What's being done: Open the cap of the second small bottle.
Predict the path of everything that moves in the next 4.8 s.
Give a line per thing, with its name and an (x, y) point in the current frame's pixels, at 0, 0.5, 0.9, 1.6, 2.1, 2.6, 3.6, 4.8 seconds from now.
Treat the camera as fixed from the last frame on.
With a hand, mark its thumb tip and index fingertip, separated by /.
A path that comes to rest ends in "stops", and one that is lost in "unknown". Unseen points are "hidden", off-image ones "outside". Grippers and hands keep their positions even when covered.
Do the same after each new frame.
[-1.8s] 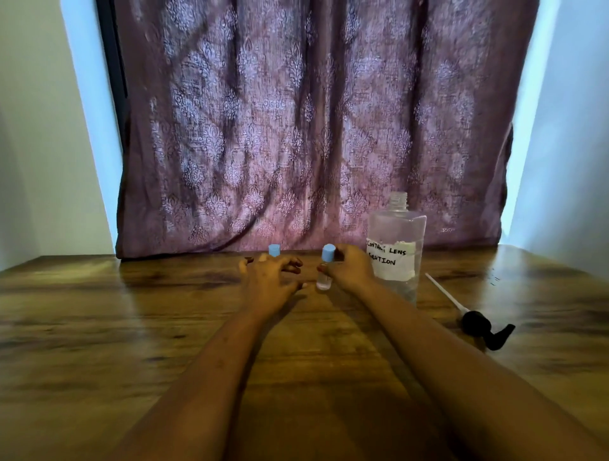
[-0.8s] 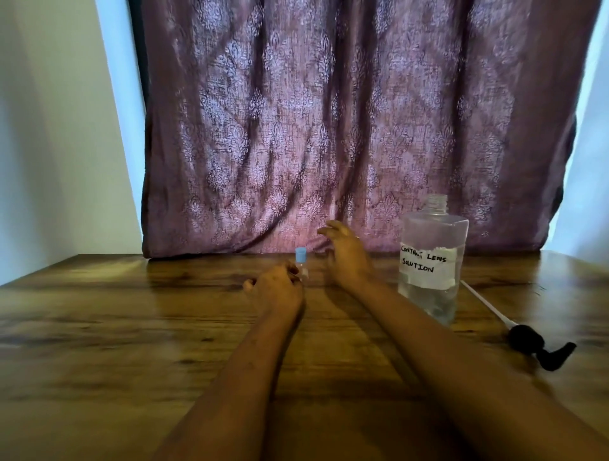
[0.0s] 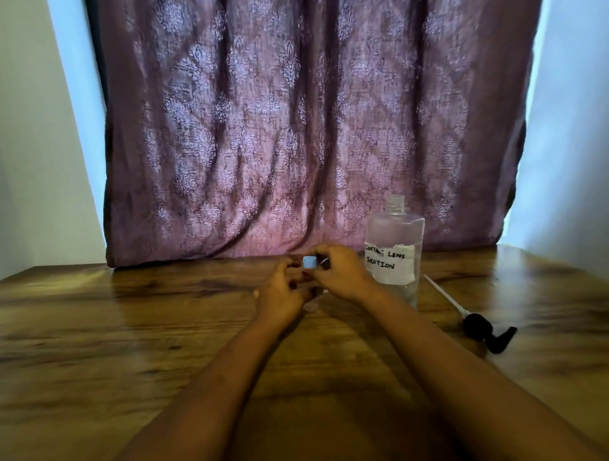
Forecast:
small blue cap: (309, 262) (318, 272) (319, 272) (319, 272) (319, 272) (319, 272) (319, 270) (330, 247)
left hand: (327, 285)/(309, 262) (326, 308)/(311, 281) (324, 306)/(321, 287) (320, 306)/(321, 283) (323, 305)/(321, 284) (322, 308)/(321, 285) (319, 307)/(320, 287) (326, 305)/(319, 286)
right hand: (305, 268)/(303, 255) (312, 280)/(316, 267) (312, 274)/(314, 269) (305, 275)/(318, 275) (305, 277)/(314, 259) (307, 277)/(308, 254) (311, 277)/(309, 258) (317, 254)/(320, 240)

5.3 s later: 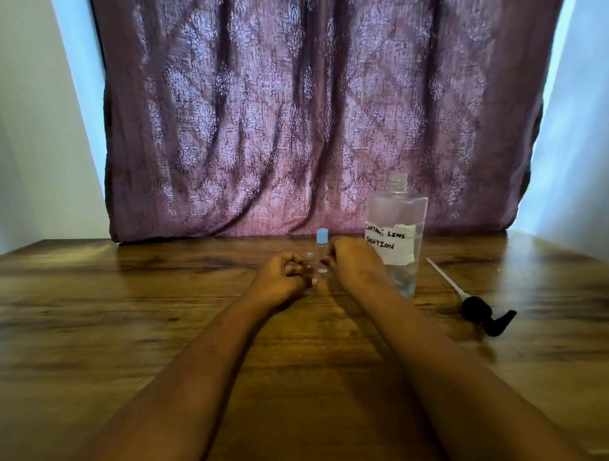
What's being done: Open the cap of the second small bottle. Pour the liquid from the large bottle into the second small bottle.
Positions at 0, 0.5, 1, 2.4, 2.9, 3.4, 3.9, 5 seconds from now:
small blue cap: (328, 255) (330, 280) stops
large labeled contact lens solution bottle: (394, 238) (394, 238) (383, 239) (380, 239) (381, 236) (382, 233) stops
left hand: (313, 285)/(307, 267) (316, 285)/(309, 267) (320, 282)/(315, 267) stops
right hand: (332, 256)/(331, 250) (330, 227)/(334, 225) (359, 226)/(395, 206) (375, 253)/(352, 218) (372, 250)/(351, 218) stops

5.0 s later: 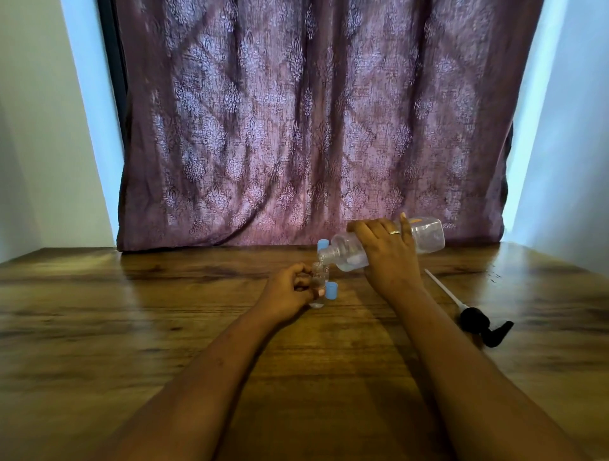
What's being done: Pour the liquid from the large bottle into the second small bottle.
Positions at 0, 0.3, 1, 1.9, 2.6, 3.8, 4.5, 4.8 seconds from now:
left hand: (323, 294)/(320, 276) (322, 296)/(320, 277) (321, 309)/(319, 276) (321, 302)/(319, 278) stops

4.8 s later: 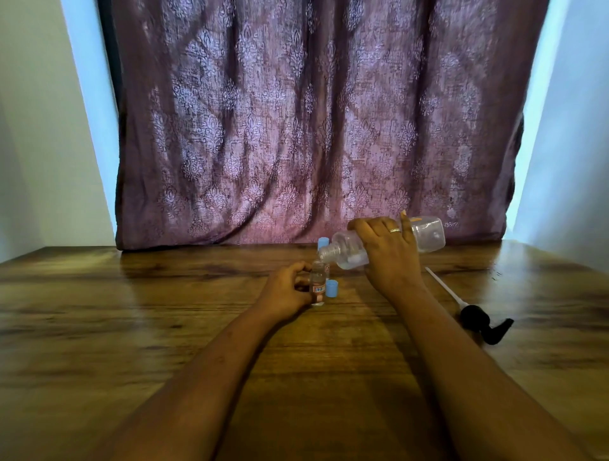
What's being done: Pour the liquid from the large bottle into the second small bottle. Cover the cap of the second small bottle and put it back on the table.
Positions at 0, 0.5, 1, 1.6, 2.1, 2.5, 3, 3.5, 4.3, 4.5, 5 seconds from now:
small blue cap: (331, 288) (331, 288) (331, 288) (331, 289) (342, 255) (318, 259) stops
right hand: (368, 260)/(354, 230) (354, 235)/(391, 209) (365, 231)/(420, 202) (342, 292)/(328, 275) (333, 258)/(333, 245) (319, 265)/(316, 249) (310, 268)/(317, 241) (312, 270)/(322, 229) (314, 270)/(320, 237) (313, 268)/(322, 241) (311, 272)/(308, 246)

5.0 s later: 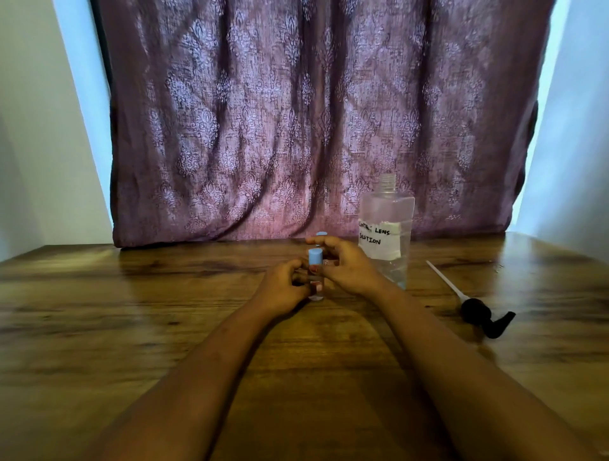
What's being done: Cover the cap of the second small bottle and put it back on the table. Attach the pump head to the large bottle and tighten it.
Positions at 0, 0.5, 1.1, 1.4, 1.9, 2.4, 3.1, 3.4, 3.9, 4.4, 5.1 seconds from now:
small clear bottle: (316, 281) (317, 281) (318, 283) (320, 282) (318, 282) (318, 280) (284, 263) stops
small blue cap: (315, 256) (317, 256) (319, 256) (321, 256) (319, 257) (319, 253) (283, 246) stops
black pump head with white tube: (474, 310) (474, 310) (474, 310) (474, 310) (474, 310) (474, 310) (474, 310) (474, 310) (474, 310) (480, 314) (441, 263)
left hand: (323, 289)/(321, 274) (323, 288)/(321, 273) (324, 289)/(323, 272) (326, 288)/(324, 271) (325, 289)/(322, 280) (327, 282)/(320, 275) (282, 270)/(281, 267) (281, 277)/(285, 274) (280, 274)/(277, 263) (330, 274)/(328, 253) (378, 288)/(372, 257)
right hand: (308, 267)/(305, 240) (305, 265)/(309, 235) (308, 265)/(307, 235) (308, 266)/(314, 241) (312, 266)/(308, 245) (307, 257)/(310, 244) (324, 261)/(331, 241) (313, 261)/(317, 250) (320, 258)/(318, 250) (455, 297)/(451, 299) (442, 268)/(436, 254)

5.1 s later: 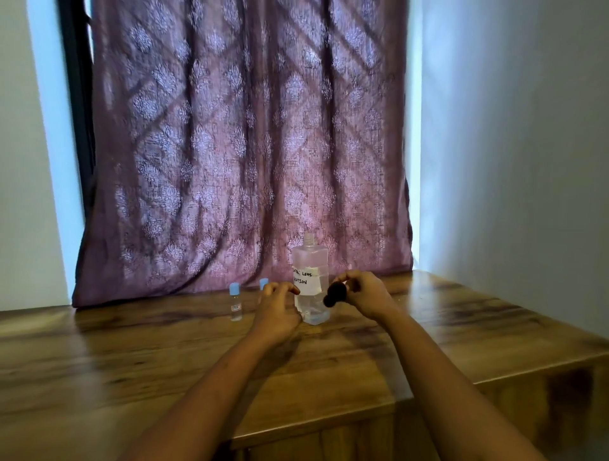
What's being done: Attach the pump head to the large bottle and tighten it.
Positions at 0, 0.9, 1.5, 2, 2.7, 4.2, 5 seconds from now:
black pump head with white tube: (337, 291) (367, 164) (353, 157) (321, 214) (313, 230) (319, 233) (318, 234)
left hand: (301, 314)/(297, 292) (327, 283)/(297, 261) (331, 289)/(302, 263) (334, 287)/(303, 260) (333, 281)/(302, 264) (337, 286)/(316, 271) (337, 285)/(315, 269)
right hand: (340, 295)/(336, 286) (352, 169)/(352, 176) (340, 164)/(340, 174) (314, 226)/(318, 232) (308, 236)/(312, 232) (312, 238)/(321, 227) (314, 239)/(320, 226)

